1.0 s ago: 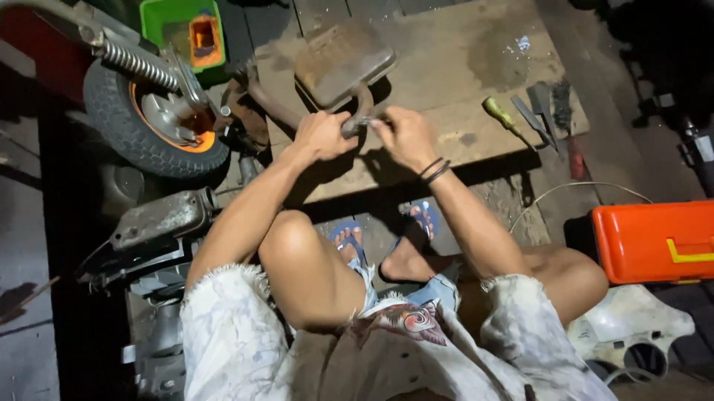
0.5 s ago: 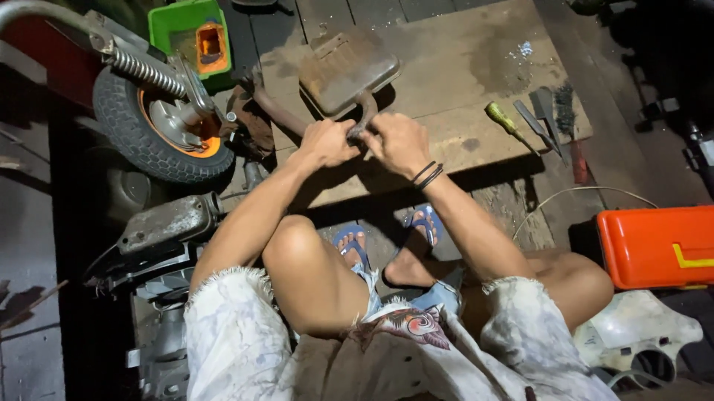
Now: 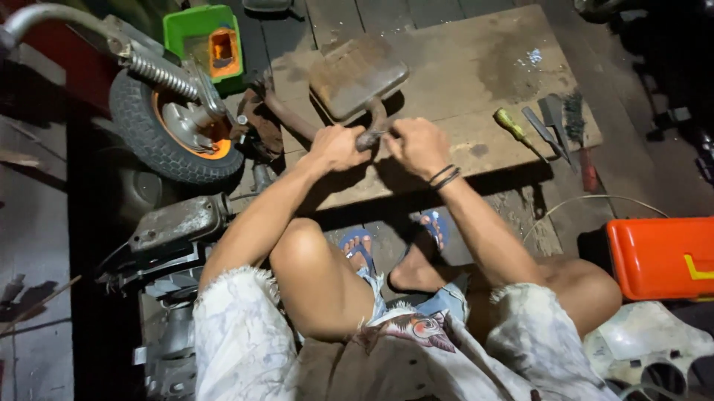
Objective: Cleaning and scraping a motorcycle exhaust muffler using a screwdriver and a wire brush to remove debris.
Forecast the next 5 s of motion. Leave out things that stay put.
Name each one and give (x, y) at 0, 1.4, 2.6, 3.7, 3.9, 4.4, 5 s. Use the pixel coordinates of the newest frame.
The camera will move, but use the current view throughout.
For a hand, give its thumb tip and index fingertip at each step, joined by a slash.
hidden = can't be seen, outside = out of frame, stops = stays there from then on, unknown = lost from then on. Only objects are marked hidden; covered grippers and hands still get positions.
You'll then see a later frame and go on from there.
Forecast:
small metal scraping tool: (382, 134) (383, 132) (381, 127) (410, 126) (394, 133) (399, 117) (410, 119)
left hand: (370, 154)/(359, 142) (373, 153)/(360, 141) (369, 144)/(357, 134) (373, 152)/(359, 140) (373, 158)/(360, 144) (371, 157)/(358, 144) (371, 177)/(355, 165)
right hand: (386, 138)/(397, 136) (385, 140)/(396, 138) (385, 130)/(394, 133) (414, 128)/(418, 127) (391, 136)/(398, 136) (402, 119)/(408, 122) (414, 121)/(423, 120)

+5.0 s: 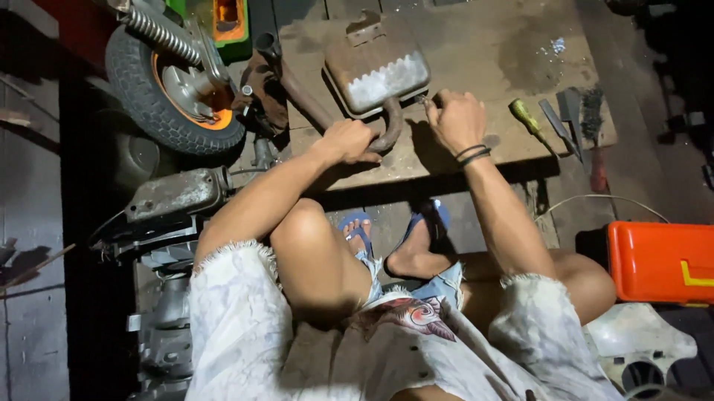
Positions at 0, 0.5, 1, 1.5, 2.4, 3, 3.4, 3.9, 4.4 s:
rusty exhaust muffler with curved pipe: (377, 69) (379, 70) (381, 72) (405, 48) (408, 53) (410, 54) (410, 55) (410, 56) (408, 50)
small metal scraping tool: (425, 101) (396, 125) (403, 127) (423, 116) (398, 124) (397, 112) (383, 123) (400, 117) (384, 118)
left hand: (380, 160)/(364, 146) (323, 52)/(302, 57) (301, 65)/(284, 73) (312, 23)/(326, 10) (349, 25)/(362, 26) (350, 30)/(352, 30) (351, 23)/(352, 33) (354, 32)/(347, 37) (352, 24)/outside
right hand: (429, 104)/(438, 103) (400, 125)/(412, 127) (405, 126)/(414, 129) (423, 123)/(430, 114) (396, 127)/(409, 130) (401, 110)/(412, 116) (392, 121)/(393, 121) (404, 114)/(415, 120) (391, 113)/(393, 113)

